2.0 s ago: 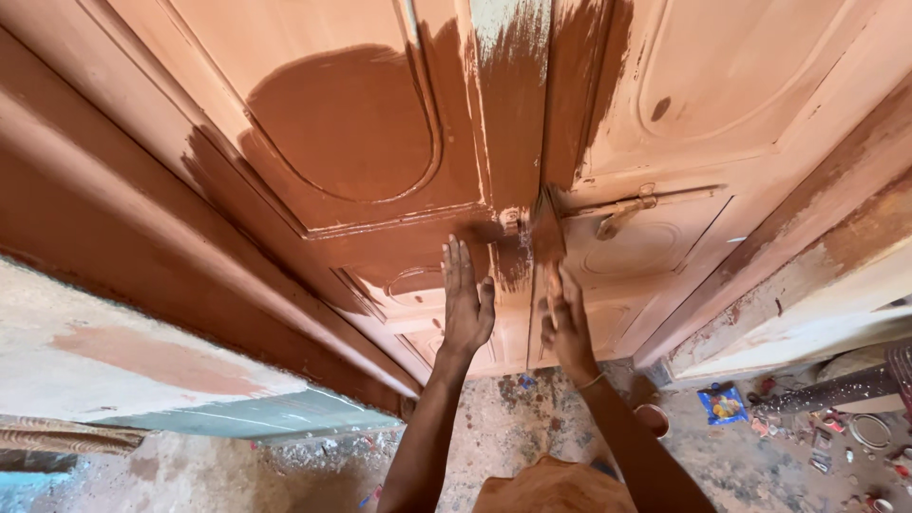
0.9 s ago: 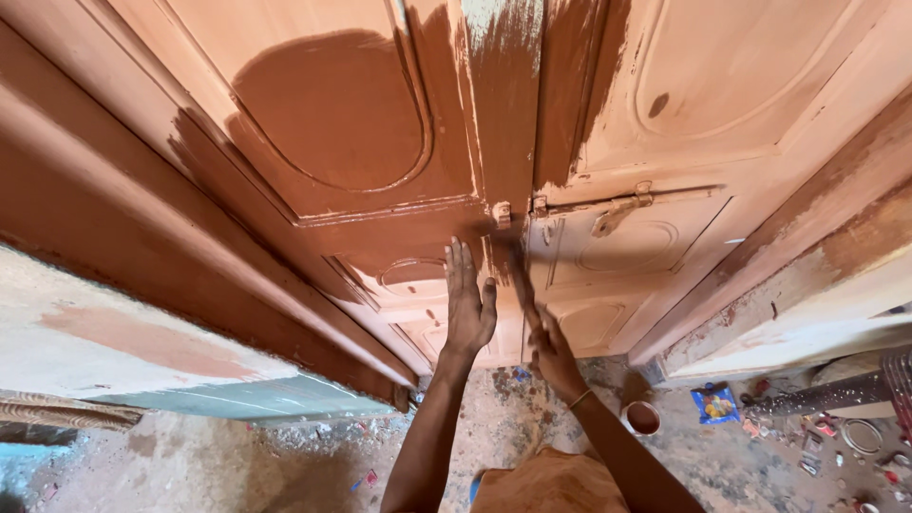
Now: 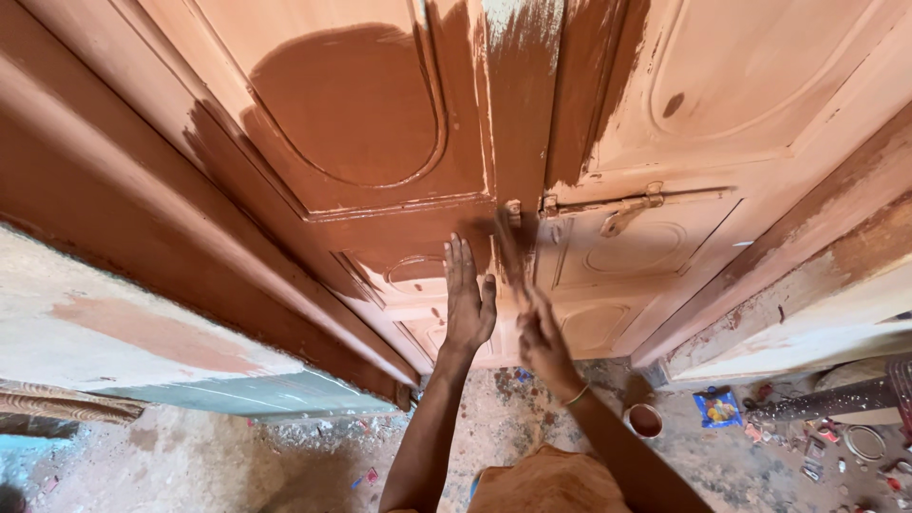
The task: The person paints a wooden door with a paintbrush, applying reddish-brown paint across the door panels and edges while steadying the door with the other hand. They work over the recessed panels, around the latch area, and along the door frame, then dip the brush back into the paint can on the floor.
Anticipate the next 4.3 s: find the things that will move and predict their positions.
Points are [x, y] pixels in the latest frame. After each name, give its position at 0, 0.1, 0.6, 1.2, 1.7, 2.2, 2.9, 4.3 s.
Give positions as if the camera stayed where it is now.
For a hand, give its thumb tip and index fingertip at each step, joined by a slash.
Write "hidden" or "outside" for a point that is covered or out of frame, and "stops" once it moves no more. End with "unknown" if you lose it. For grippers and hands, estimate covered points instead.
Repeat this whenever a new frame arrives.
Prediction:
wide flat paintbrush: [513, 262] [505, 291] [610, 212] [482, 289] [495, 210] [487, 284] [483, 275] [471, 210]
left hand: [490, 275]/[462, 240] [487, 278]/[459, 242] [467, 278]/[439, 245] [468, 277]/[439, 241] [466, 276]/[440, 238] [454, 259]/[429, 216] [438, 256]/[412, 210] [435, 257]/[410, 222]
right hand: [525, 317]/[529, 284] [515, 336]/[518, 311] [590, 290]/[616, 249] [504, 334]/[501, 300] [505, 286]/[505, 246] [492, 319]/[487, 301] [479, 324]/[482, 303] [473, 288]/[471, 256]

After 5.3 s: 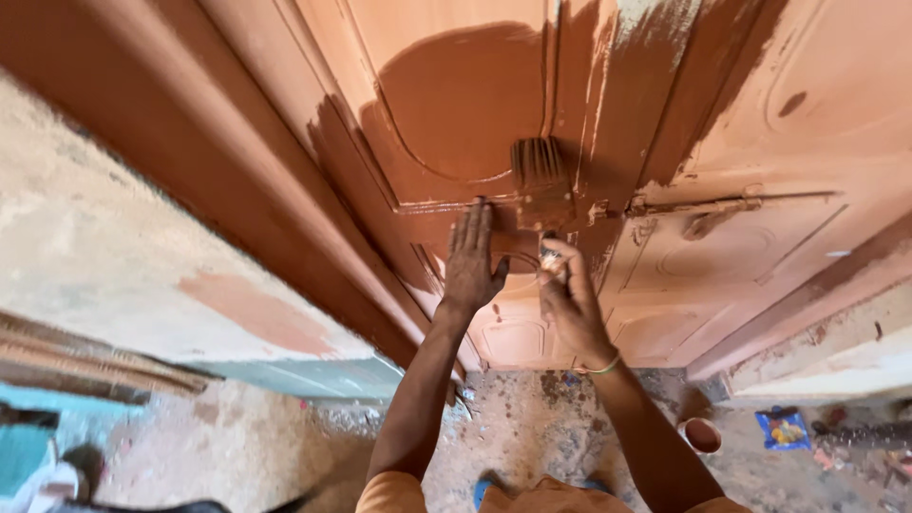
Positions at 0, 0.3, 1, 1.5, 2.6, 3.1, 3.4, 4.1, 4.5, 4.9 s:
wide flat paintbrush: [546, 204] [526, 288] [516, 213] [515, 281] [505, 247] [502, 269] [497, 286] [504, 250] [501, 281] [514, 200]
left hand: [507, 260]/[482, 205] [478, 255]/[449, 204] [478, 257]/[455, 206] [478, 259]/[454, 208] [473, 259]/[453, 208] [475, 257]/[452, 206] [469, 258]/[453, 207] [459, 257]/[455, 206] stops
right hand: [542, 278]/[543, 247] [520, 323]/[522, 303] [520, 281]/[517, 257] [513, 311]/[510, 300] [514, 294]/[508, 272] [497, 313]/[498, 292] [497, 324]/[496, 309] [500, 302]/[499, 277] [501, 319]/[499, 302] [512, 276]/[511, 248]

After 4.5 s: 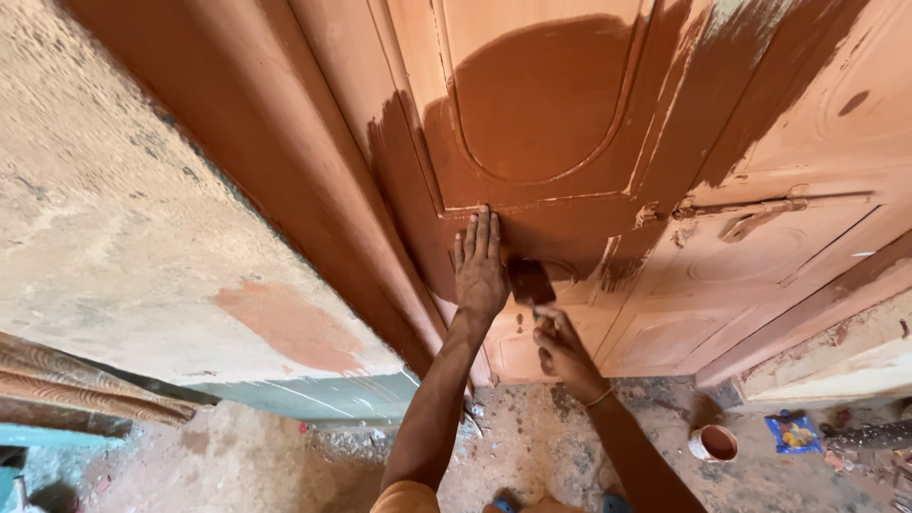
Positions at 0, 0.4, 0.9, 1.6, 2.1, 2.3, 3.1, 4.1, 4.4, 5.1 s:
wide flat paintbrush: [533, 289] [560, 205] [539, 314] [539, 199] [519, 300] [514, 249] [518, 310] [532, 312] [537, 239] [541, 328]
left hand: [495, 263]/[489, 212] [490, 265]/[489, 211] [484, 262]/[483, 208] [460, 254]/[452, 202] [474, 264]/[459, 212] stops
right hand: [535, 328]/[531, 311] [559, 283]/[557, 254] [535, 343]/[532, 323] [538, 272]/[537, 243] [516, 333]/[514, 314] [521, 292]/[514, 270] [513, 338]/[512, 320] [525, 341]/[525, 323] [549, 293]/[538, 269] [536, 337]/[538, 323]

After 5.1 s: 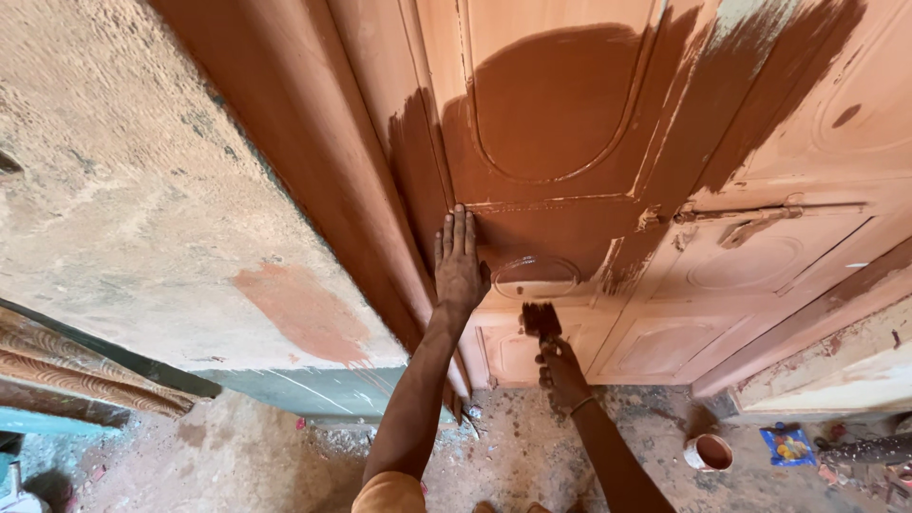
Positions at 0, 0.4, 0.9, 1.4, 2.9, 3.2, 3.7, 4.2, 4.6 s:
wide flat paintbrush: [543, 328] [542, 240] [505, 301] [504, 278] [536, 355] [572, 313] [506, 313] [610, 320] [526, 314]
left hand: [478, 263]/[464, 211] [476, 266]/[464, 211] [479, 269]/[466, 212] [472, 305]/[457, 259] [487, 322]/[465, 275] [504, 319]/[481, 271] [498, 295]/[473, 253] [509, 301]/[486, 258] [512, 298]/[488, 256]
right hand: [538, 336]/[540, 323] [550, 299]/[554, 260] [505, 330]/[508, 302] [505, 319]/[510, 290] [527, 353]/[537, 341] [560, 335]/[577, 311] [505, 329]/[511, 306] [590, 338]/[606, 317] [518, 333]/[523, 311]

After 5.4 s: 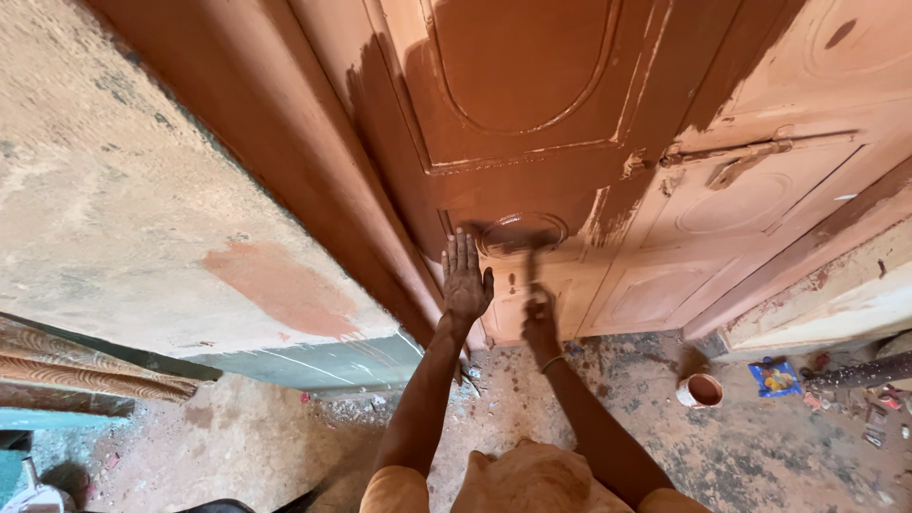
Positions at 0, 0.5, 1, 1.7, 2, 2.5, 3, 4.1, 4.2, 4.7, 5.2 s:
wide flat paintbrush: [532, 271] [525, 261] [517, 297] [515, 294] [523, 272] [541, 262] [560, 246] [550, 238] [549, 242] [534, 295] [534, 226]
left hand: [494, 260]/[468, 220] [477, 254]/[449, 219] [489, 260]/[466, 221] [489, 264]/[461, 227] [493, 262]/[469, 226] [501, 250]/[478, 210] [507, 254]/[484, 216] [504, 264]/[479, 230] stops
right hand: [518, 293]/[528, 265] [526, 290]/[527, 263] [511, 294]/[510, 294] [511, 290]/[515, 286] [519, 280]/[521, 267] [538, 279]/[546, 260] [558, 272]/[565, 251] [557, 275]/[559, 254] [554, 278]/[556, 256] [527, 300]/[532, 290] [542, 274]/[543, 248]

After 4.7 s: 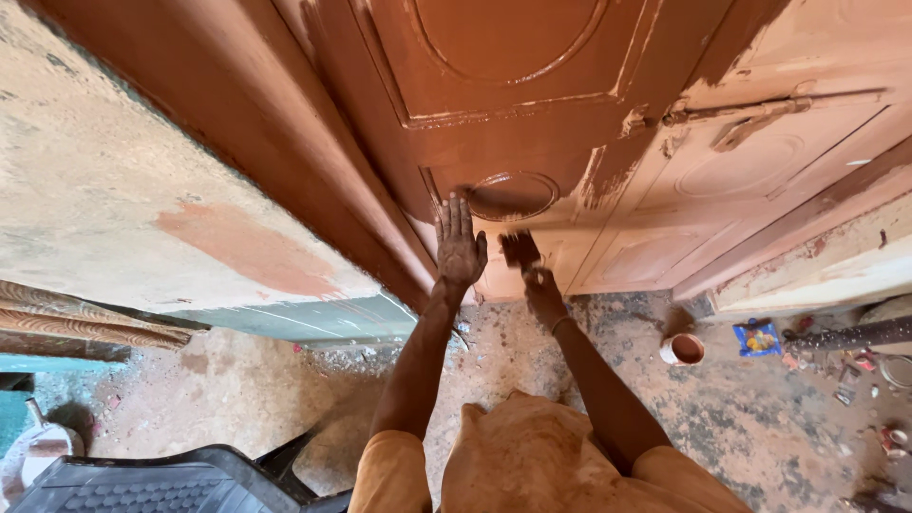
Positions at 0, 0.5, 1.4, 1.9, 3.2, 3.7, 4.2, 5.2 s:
wide flat paintbrush: [523, 255] [523, 184] [524, 178] [509, 263] [552, 205] [572, 217] [591, 202] [584, 205]
left hand: [488, 224]/[462, 183] [488, 219]/[463, 179] [482, 218]/[458, 178] [477, 220]/[449, 177] [489, 219]/[465, 178] [518, 216]/[497, 173] [537, 211]/[518, 171] [542, 207]/[520, 166]
right hand: [515, 260]/[521, 250] [530, 236]/[532, 207] [535, 234]/[537, 205] [502, 265]/[511, 252] [559, 234]/[555, 222] [568, 236]/[566, 234] [596, 230]/[589, 215] [583, 229]/[582, 208]

